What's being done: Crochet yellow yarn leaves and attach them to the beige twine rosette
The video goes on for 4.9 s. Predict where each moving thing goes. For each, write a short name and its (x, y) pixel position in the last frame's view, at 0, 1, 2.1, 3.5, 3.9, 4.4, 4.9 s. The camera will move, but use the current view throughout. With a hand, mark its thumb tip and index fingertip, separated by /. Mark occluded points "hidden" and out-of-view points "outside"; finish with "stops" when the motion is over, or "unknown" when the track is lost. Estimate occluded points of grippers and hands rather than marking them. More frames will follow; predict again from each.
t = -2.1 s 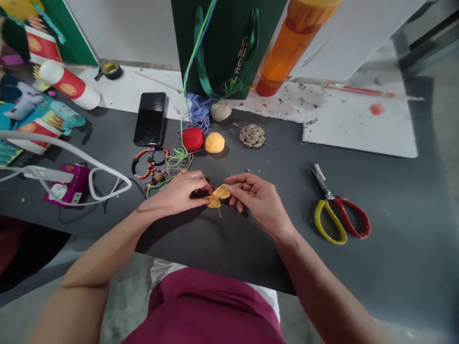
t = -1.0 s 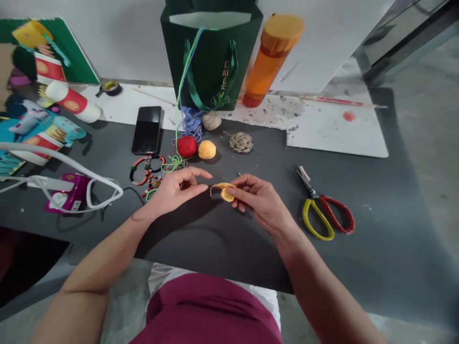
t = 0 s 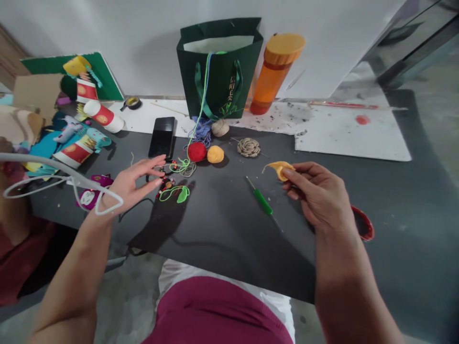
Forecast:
yellow crocheted leaf: (279, 167) (254, 182) (230, 188) (224, 179) (226, 190) (224, 190) (230, 189)
yellow crocheted leaf: (283, 174) (262, 191) (238, 193) (242, 185) (244, 186) (261, 181) (252, 205)
left hand: (163, 181)/(169, 162) (126, 241)/(127, 233) (244, 186)/(240, 188) (238, 180)/(236, 174) (224, 167)/(239, 177) (229, 192)/(239, 172) (236, 186)/(242, 167)
right hand: (279, 168)/(287, 170) (259, 182)/(262, 184) (238, 188)/(241, 185) (244, 179)/(245, 191) (244, 180)/(249, 191) (257, 179)/(267, 179) (244, 191)/(246, 202)

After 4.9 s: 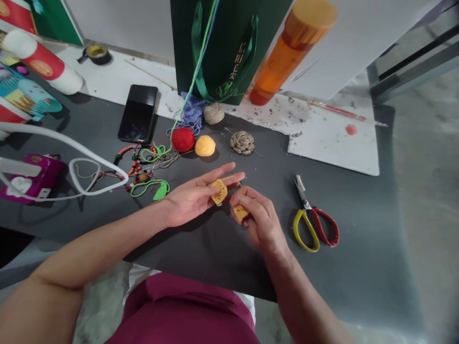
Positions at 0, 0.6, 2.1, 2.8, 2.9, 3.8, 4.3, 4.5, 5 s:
yellow crocheted leaf: (219, 192) (220, 195) (221, 198) (218, 189) (216, 189) (222, 202) stops
yellow crocheted leaf: (240, 212) (227, 215) (206, 202) (203, 192) (201, 191) (202, 194) (201, 194) stops
green-handled crochet hook: (248, 204) (248, 204) (248, 204) (248, 204) (248, 204) (272, 192) (271, 199) (282, 209) (278, 210)
left hand: (226, 190)/(236, 167) (229, 181)/(229, 186) (229, 183)/(228, 189) (226, 185)/(214, 187) (223, 183)/(213, 184) (232, 196)/(221, 200) (232, 196)/(223, 202) (230, 195)/(223, 201) (227, 193)/(225, 199)
right hand: (234, 196)/(233, 207) (213, 203)/(223, 209) (226, 199)/(225, 202) (261, 178)/(258, 180) (252, 183)/(255, 187) (276, 187)/(268, 192) (262, 195)/(256, 188) (263, 201)/(257, 197) (257, 201)/(253, 200)

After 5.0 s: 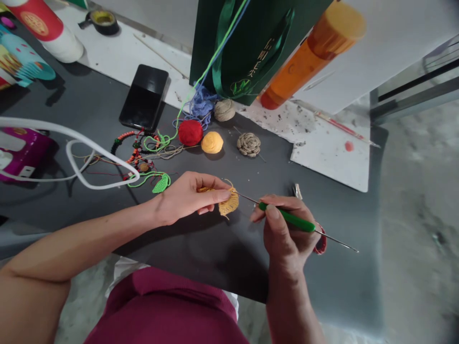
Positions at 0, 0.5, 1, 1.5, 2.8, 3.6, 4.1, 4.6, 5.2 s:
yellow crocheted leaf: (229, 202) (227, 200) (227, 200) (226, 198) (224, 192) (224, 191) (222, 191) stops
green-handled crochet hook: (287, 217) (286, 221) (284, 224) (278, 232) (264, 237) (258, 238) (247, 235) (244, 236) (242, 235)
left hand: (236, 194)/(231, 200) (235, 190)/(230, 201) (233, 188)/(228, 200) (234, 187)/(227, 200) (229, 179)/(222, 197) (228, 182)/(222, 196) (227, 176)/(219, 196) (226, 177)/(220, 196) (223, 177)/(214, 197)
right hand: (265, 206)/(261, 203) (264, 210)/(261, 206) (258, 213)/(256, 207) (248, 215)/(247, 207) (243, 218)/(242, 213) (239, 216)/(235, 209) (234, 216)/(228, 209) stops

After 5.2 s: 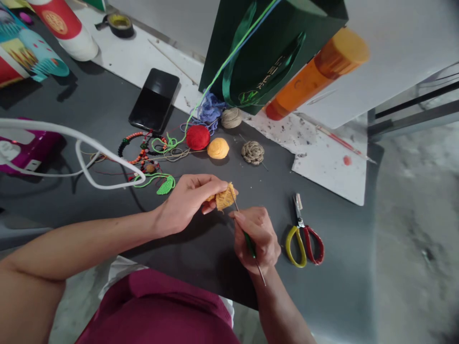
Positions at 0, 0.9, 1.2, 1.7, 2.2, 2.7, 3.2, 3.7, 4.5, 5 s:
yellow crocheted leaf: (226, 198) (231, 206) (232, 205) (233, 204) (234, 204) (235, 203) (234, 208) (233, 211) (231, 210) (234, 205)
green-handled crochet hook: (249, 242) (255, 242) (259, 237) (259, 234) (262, 233) (260, 233) (266, 236) (279, 243) (288, 247) (288, 246)
left hand: (230, 183)/(220, 202) (239, 191)/(246, 193) (240, 192)/(244, 195) (244, 186)/(248, 190) (241, 186)/(248, 192) (243, 188)/(248, 187) (244, 193)/(248, 193) (244, 196)/(247, 197) (243, 195)/(244, 196) (250, 215)/(246, 204)
right hand: (238, 223)/(234, 216) (239, 225)/(242, 216) (242, 223)/(246, 216) (243, 220)/(247, 213) (248, 221)/(251, 214) (246, 220)/(247, 213) (249, 225)/(252, 220) (258, 232)/(259, 228) (266, 237)/(264, 233) (265, 234)/(265, 230)

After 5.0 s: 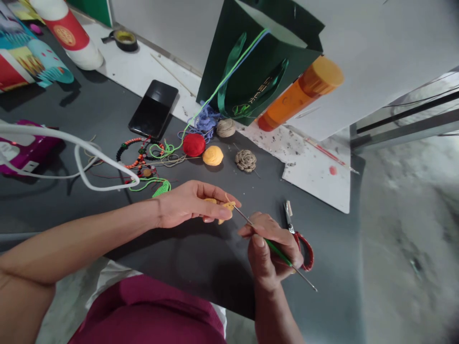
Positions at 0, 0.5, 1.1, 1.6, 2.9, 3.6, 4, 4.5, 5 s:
yellow crocheted leaf: (226, 208) (225, 211) (223, 214) (224, 212) (230, 207) (229, 209) (225, 208) (224, 206) (221, 198)
green-handled crochet hook: (274, 247) (274, 248) (276, 235) (279, 226) (289, 241) (272, 236) (265, 235) (263, 230) (263, 239)
left hand: (239, 218)/(237, 208) (239, 210)/(222, 211) (234, 216)/(221, 215) (239, 214)/(223, 213) (240, 205)/(226, 209) (239, 209)/(228, 207) (240, 221)/(228, 209) (236, 195)/(222, 207) (235, 189)/(218, 200)
right hand: (254, 237)/(253, 233) (251, 235)/(252, 232) (262, 228)/(257, 225) (268, 214)/(264, 205) (283, 238)/(271, 217) (257, 224)/(254, 219) (249, 224)/(244, 218) (243, 221)/(242, 215) (245, 227)/(240, 221)

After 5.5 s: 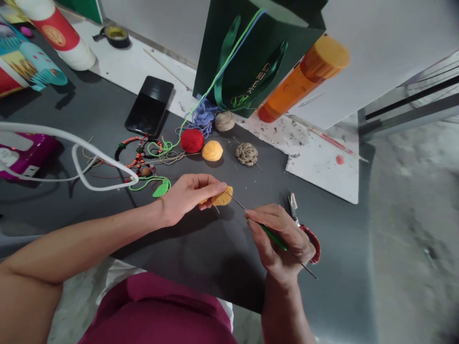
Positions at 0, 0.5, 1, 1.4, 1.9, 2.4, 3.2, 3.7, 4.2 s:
green-handled crochet hook: (273, 237) (272, 234) (271, 226) (269, 226) (261, 220) (259, 231) (258, 224) (261, 227) (263, 232)
right hand: (249, 221)/(245, 216) (249, 220)/(246, 215) (253, 217)/(253, 213) (250, 217)/(252, 212) (252, 214)/(252, 209) (242, 220)/(241, 215) (246, 215)/(246, 211) (247, 219)/(247, 215) (248, 223)/(247, 218)

